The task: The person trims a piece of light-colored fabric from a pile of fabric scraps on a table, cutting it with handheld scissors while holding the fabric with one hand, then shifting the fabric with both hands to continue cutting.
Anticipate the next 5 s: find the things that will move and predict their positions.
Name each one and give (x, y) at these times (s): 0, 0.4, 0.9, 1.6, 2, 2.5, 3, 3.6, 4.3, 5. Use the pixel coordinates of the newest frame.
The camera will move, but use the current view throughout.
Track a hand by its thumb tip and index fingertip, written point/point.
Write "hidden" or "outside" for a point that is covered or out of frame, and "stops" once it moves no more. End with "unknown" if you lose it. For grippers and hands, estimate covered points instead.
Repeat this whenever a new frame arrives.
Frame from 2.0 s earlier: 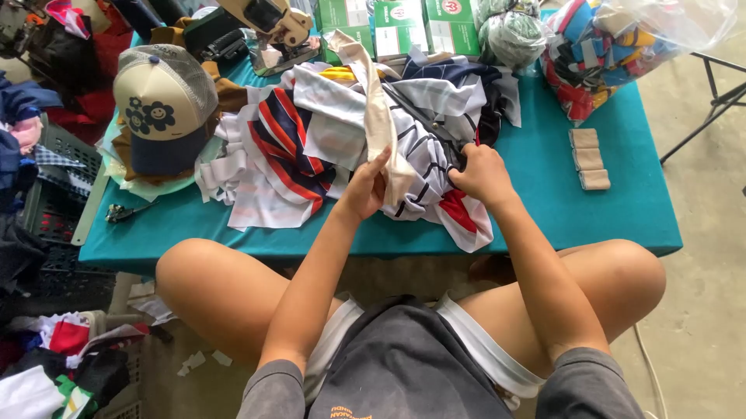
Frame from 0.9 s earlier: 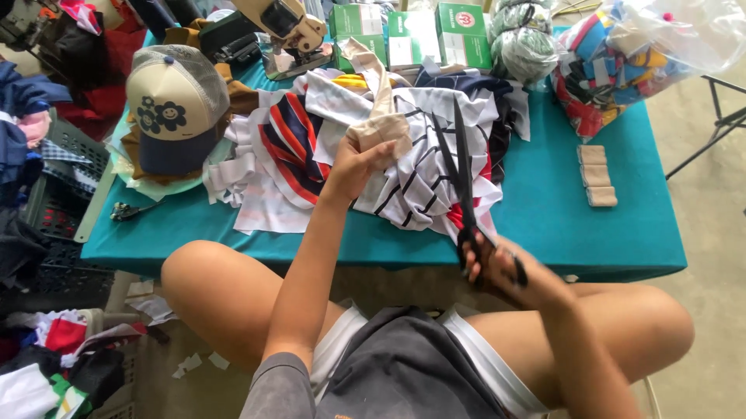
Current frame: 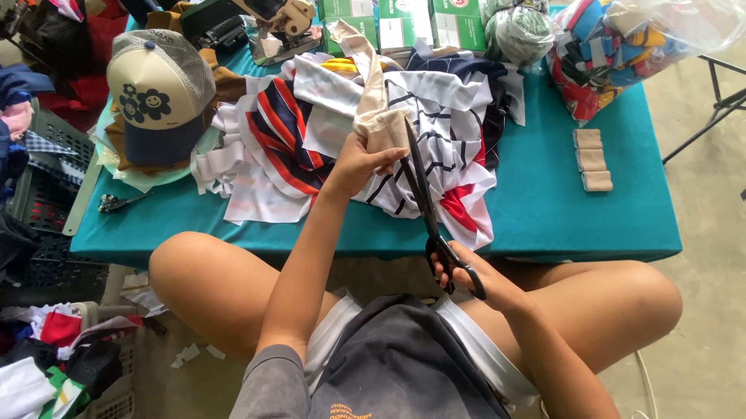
large black scissors: (428, 212) (429, 212) (429, 208) (429, 206) (428, 204) (425, 205) (423, 203) (422, 198) (423, 193) (421, 192)
left hand: (408, 151)/(397, 147) (400, 146)/(402, 143) (417, 156)/(413, 154) (407, 177)/(406, 164) (408, 182)/(408, 145) (403, 184)/(403, 145) (404, 133)/(394, 136) (397, 130)/(392, 142) (397, 127)/(393, 135) (393, 125)/(391, 133)
right hand: (453, 274)/(434, 264) (452, 274)/(434, 262) (450, 267)/(434, 255) (451, 267)/(437, 254) (451, 267)/(437, 256) (453, 270)/(434, 256) (442, 264)/(429, 254) (440, 261)/(427, 250) (441, 259)/(425, 247) (429, 255)/(425, 248)

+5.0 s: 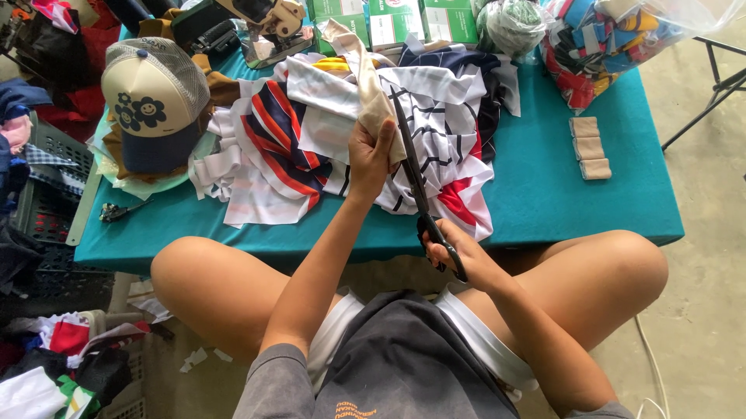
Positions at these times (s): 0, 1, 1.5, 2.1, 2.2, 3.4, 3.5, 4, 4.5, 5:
large black scissors: (417, 186) (416, 188) (416, 188) (417, 188) (417, 188) (421, 192) (419, 205) (469, 123) (446, 139) (434, 155)
beige fabric strip: (373, 102) (373, 103) (374, 103) (374, 102) (374, 103) (372, 101) (363, 101) (367, 92) (365, 94) (363, 84)
left hand: (386, 121)/(384, 128) (387, 121)/(385, 129) (382, 120)/(383, 128) (382, 121)/(383, 129) (382, 122)/(383, 130) (386, 116)/(387, 128) (368, 110)/(372, 120) (370, 104)/(370, 101) (383, 116)/(369, 149) (346, 82)/(356, 82)
right hand: (427, 249)/(423, 242) (420, 248)/(423, 250) (420, 248)/(426, 252) (420, 248)/(427, 252) (418, 248)/(426, 253) (425, 245)/(427, 252) (432, 251)/(439, 263) (456, 184)/(465, 203) (454, 176)/(458, 195) (456, 197)/(434, 212)

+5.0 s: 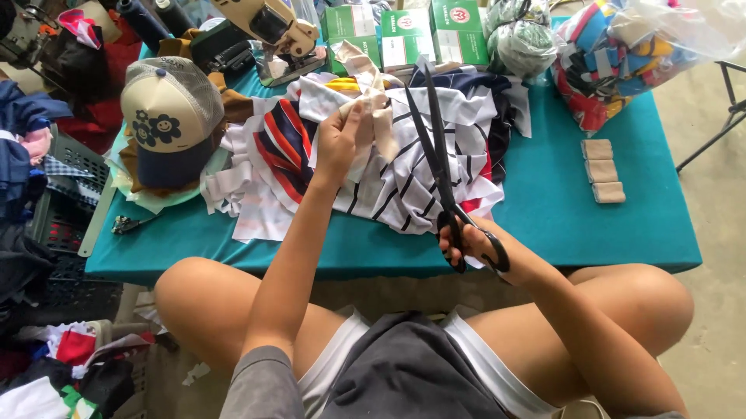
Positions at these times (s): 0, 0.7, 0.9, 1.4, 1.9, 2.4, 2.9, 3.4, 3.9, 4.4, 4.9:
large black scissors: (443, 180) (424, 211) (423, 208) (422, 194) (427, 189) (429, 186) (423, 186) (422, 187) (419, 187) (417, 188) (413, 193)
beige fabric strip: (373, 107) (368, 113) (371, 114) (373, 112) (380, 111) (386, 119) (382, 124) (384, 128) (384, 128) (382, 134) (377, 136)
left hand: (357, 105)/(367, 106) (343, 102)/(358, 98) (349, 105)/(364, 99) (388, 120)/(389, 111) (406, 134)/(396, 124) (409, 136)/(392, 117) (403, 153)/(390, 118) (404, 153)/(393, 119) (373, 125)/(390, 115) (370, 114)/(381, 150) (362, 104)/(380, 118)
right hand: (465, 225)/(443, 237) (448, 266)/(441, 275) (441, 264)/(439, 267) (432, 249)/(428, 250) (436, 244)/(428, 247) (436, 241)/(430, 242) (439, 246)/(432, 249) (437, 246)/(435, 250) (427, 246)/(432, 246) (422, 250)/(428, 243) (420, 257)/(427, 247)

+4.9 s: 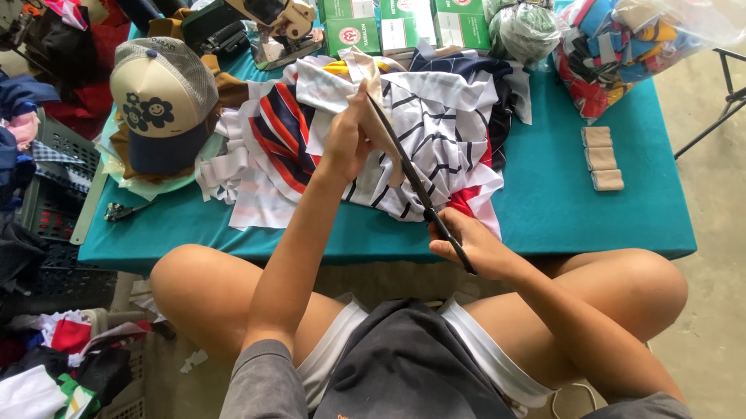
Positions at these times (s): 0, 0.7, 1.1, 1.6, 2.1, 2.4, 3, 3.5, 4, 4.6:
large black scissors: (415, 180) (418, 175) (419, 172) (424, 170) stops
beige fabric strip: (378, 122) (379, 113) (386, 114) (387, 100) (393, 100) (397, 101) (395, 107) (394, 111) (394, 109) (388, 110)
left hand: (363, 89)/(380, 104) (348, 89)/(368, 83) (360, 90)/(377, 80) (389, 102)/(395, 98) (412, 117)/(409, 106) (411, 121)/(408, 108) (411, 138)/(410, 115) (409, 141)/(406, 115) (410, 141)/(408, 115) (402, 135)/(396, 118)
right hand: (422, 245)/(428, 235) (429, 239)/(423, 237) (431, 238)/(424, 235) (436, 241)/(427, 231) (444, 238)/(427, 228) (447, 238)/(430, 228) (440, 235)/(434, 230) (450, 247)/(429, 235) (436, 239)/(433, 235) (451, 249)/(431, 238)

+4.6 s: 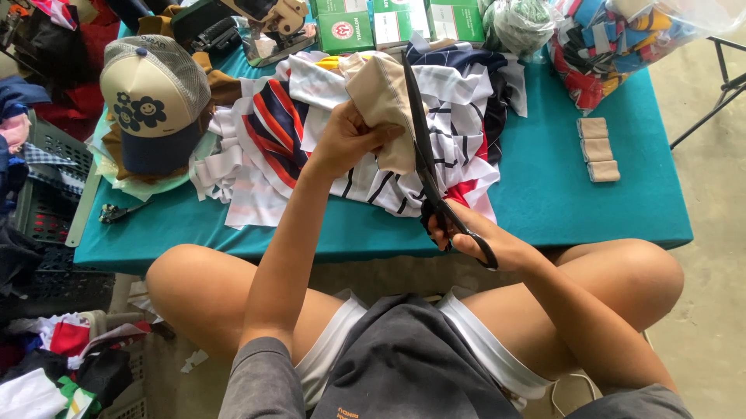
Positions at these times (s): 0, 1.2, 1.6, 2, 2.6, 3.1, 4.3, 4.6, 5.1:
left hand: (398, 128)/(392, 111) (374, 93)/(389, 85) (369, 86)/(384, 83) (367, 85)/(382, 80) (364, 83)/(381, 83) (362, 83)/(381, 83) (364, 83)/(380, 93) (368, 85)/(387, 86) (378, 93)/(382, 125)
right hand: (449, 243)/(429, 232) (436, 236)/(440, 226) (433, 235)/(435, 232) (431, 231)/(436, 231) (430, 228)/(441, 230) (428, 228)/(442, 230) (424, 228)/(439, 231) (429, 229)/(441, 232) (431, 230)/(435, 228)

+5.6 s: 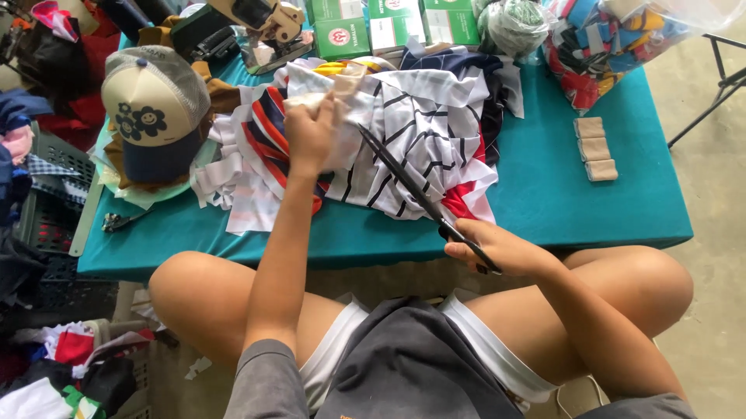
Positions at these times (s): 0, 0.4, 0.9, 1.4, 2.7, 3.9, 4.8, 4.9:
large black scissors: (424, 200) (452, 190) (436, 207) (439, 201) (449, 186) (426, 196) stops
beige fabric strip: (343, 99) (356, 104) (368, 111) (375, 119) (403, 114) (387, 143) stops
left hand: (335, 101)/(331, 123) (337, 78)/(352, 109) (337, 80)/(361, 83) (352, 84)/(374, 86) (428, 136)/(429, 138) (371, 86)/(382, 135) (383, 103)/(379, 133) (383, 104)/(369, 135)
right hand: (442, 248)/(459, 254) (471, 246)/(467, 249) (465, 274)/(458, 272) (462, 268)/(451, 258) (461, 255)/(449, 246) (439, 267)/(443, 247) (435, 263)/(440, 250) (434, 259)/(438, 253)

